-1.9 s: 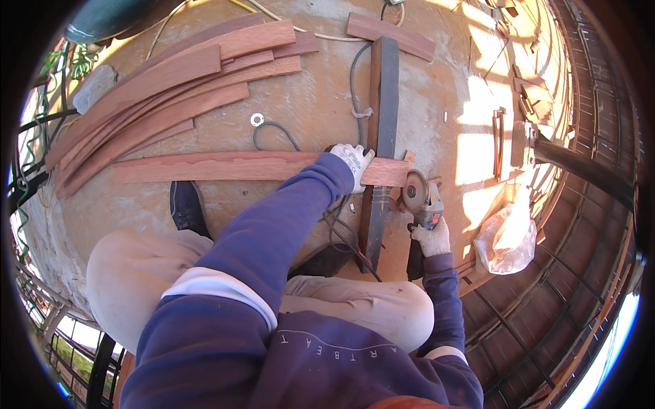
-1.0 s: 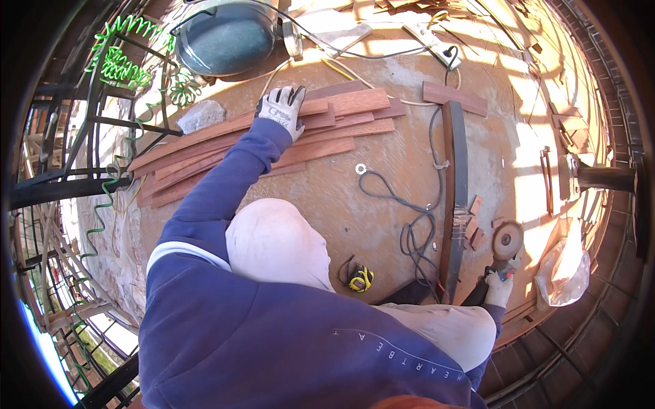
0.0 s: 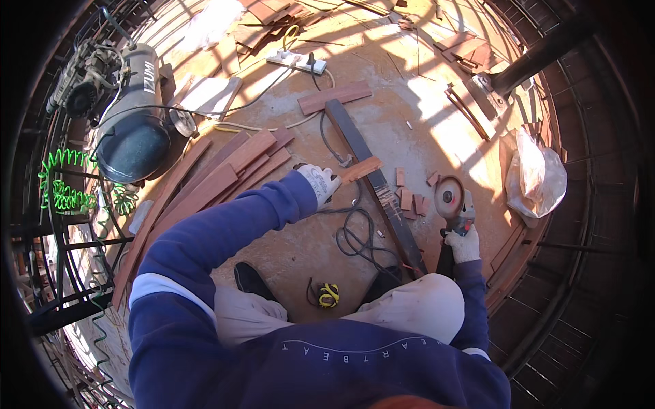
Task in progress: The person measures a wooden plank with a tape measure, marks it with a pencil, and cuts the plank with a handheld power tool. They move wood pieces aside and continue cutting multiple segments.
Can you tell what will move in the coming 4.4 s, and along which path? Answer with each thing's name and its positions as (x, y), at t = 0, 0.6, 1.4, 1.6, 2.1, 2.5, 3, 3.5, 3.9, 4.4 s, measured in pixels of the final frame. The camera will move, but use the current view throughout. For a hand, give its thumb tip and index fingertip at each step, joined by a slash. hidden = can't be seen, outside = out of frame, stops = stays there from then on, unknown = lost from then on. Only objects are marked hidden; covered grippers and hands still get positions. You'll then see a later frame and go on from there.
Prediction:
angle grinder: (457, 217) (450, 227) (448, 225) (449, 225) (448, 225) (446, 220) (445, 212) (443, 212) (451, 224) (459, 223)
long reddish wooden plank: (268, 196) (306, 232) (308, 233) (307, 232) (307, 233) (305, 235) (303, 235) (300, 237) (297, 238) (201, 207)
left hand: (328, 197)/(330, 185) (368, 222)/(362, 198) (371, 223)/(367, 200) (372, 222)/(367, 200) (372, 223)/(368, 200) (374, 224)/(369, 201) (376, 225)/(371, 202) (376, 226)/(373, 202) (377, 225)/(376, 199) (270, 187)/(261, 155)
right hand: (449, 236)/(456, 224) (443, 246)/(449, 230) (442, 245)/(447, 230) (443, 246)/(448, 230) (441, 245)/(447, 230) (439, 240)/(446, 225) (437, 232)/(443, 218) (437, 232)/(443, 218) (448, 244)/(452, 229) (453, 238)/(457, 227)

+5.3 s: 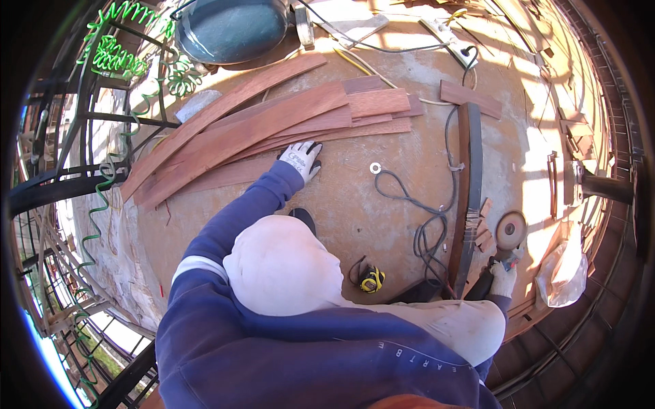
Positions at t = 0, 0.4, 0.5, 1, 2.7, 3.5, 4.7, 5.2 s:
angle grinder: (505, 256) (503, 261) (503, 262) (499, 273) (498, 277) (493, 275) (487, 277) (487, 275)
long reddish wooden plank: (281, 144) (286, 143) (286, 140) (287, 139) (374, 187) (376, 194) (371, 194) (370, 194)
left hand: (316, 166)/(317, 145) (345, 136)/(347, 128) (344, 131)/(346, 125) (347, 140)/(350, 113) (444, 232)/(451, 200) (444, 235)/(451, 210) stops
right hand: (494, 265)/(499, 256) (491, 274)/(498, 263) (489, 275)/(497, 265) (486, 281)/(494, 273) (483, 286)/(493, 276) (478, 285)/(488, 277) (471, 289)/(482, 280) (472, 287)/(483, 278)

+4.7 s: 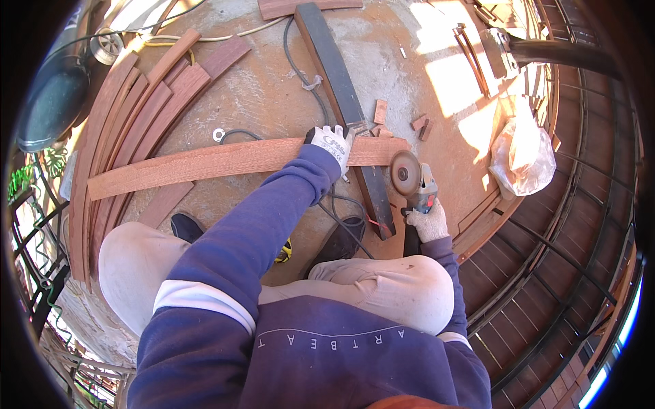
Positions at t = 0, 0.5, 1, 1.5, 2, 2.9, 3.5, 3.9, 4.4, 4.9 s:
angle grinder: (421, 192) (420, 190) (419, 183) (420, 178) (418, 172) (431, 164) (412, 158) (426, 169) (438, 188) (462, 168)
long reddish wooden plank: (246, 156) (245, 157) (241, 158) (239, 159) (238, 160) (214, 131) (214, 131) (214, 131) (214, 131) (174, 106)
left hand: (342, 163)/(343, 132) (344, 163)/(345, 131) (344, 161)/(346, 133) (345, 164)/(349, 131) (346, 164)/(350, 130) (415, 216)/(400, 186) (406, 210)/(391, 182) (403, 210)/(389, 174) (393, 222)/(389, 182) (218, 111)/(208, 70)
right hand: (405, 213)/(417, 197) (405, 211)/(416, 194) (405, 205)/(417, 191) (408, 201)/(416, 187) (407, 194)/(415, 181) (429, 169)/(422, 154) (417, 163)/(409, 147) (420, 169)/(416, 154) (417, 189)/(419, 178) (438, 174)/(439, 159)

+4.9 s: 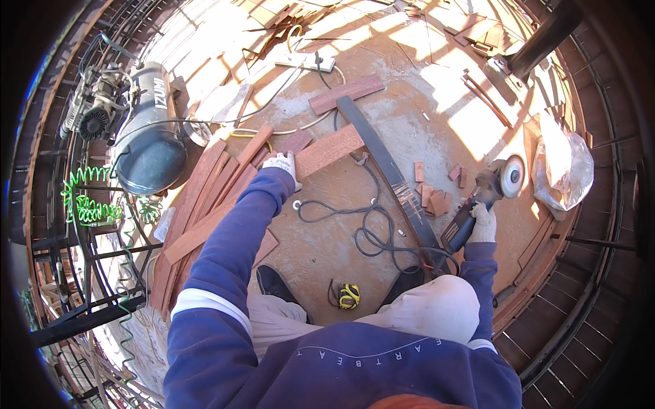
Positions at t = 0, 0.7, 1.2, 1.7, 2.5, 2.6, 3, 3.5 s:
angle grinder: (485, 194) (402, 79) (366, 45) (358, 42) (351, 56) stops
long reddish wooden plank: (261, 182) (231, 168) (231, 168) (231, 168) (231, 168) (231, 168) (224, 171) (226, 189)
dark rectangular beam: (396, 182) (396, 182) (396, 182) (396, 182) (391, 165) (394, 162) (408, 130) (378, 118)
left hand: (296, 185)/(285, 155) (319, 160)/(305, 132) (324, 161)/(306, 136) unknown
right hand: (475, 209)/(475, 197) (409, 94)/(406, 96) (367, 56)/(377, 64) (356, 53)/(372, 58) (422, 238)/(434, 223) (428, 235)/(439, 222) (461, 172)/(465, 160) (400, 143)/(398, 122)

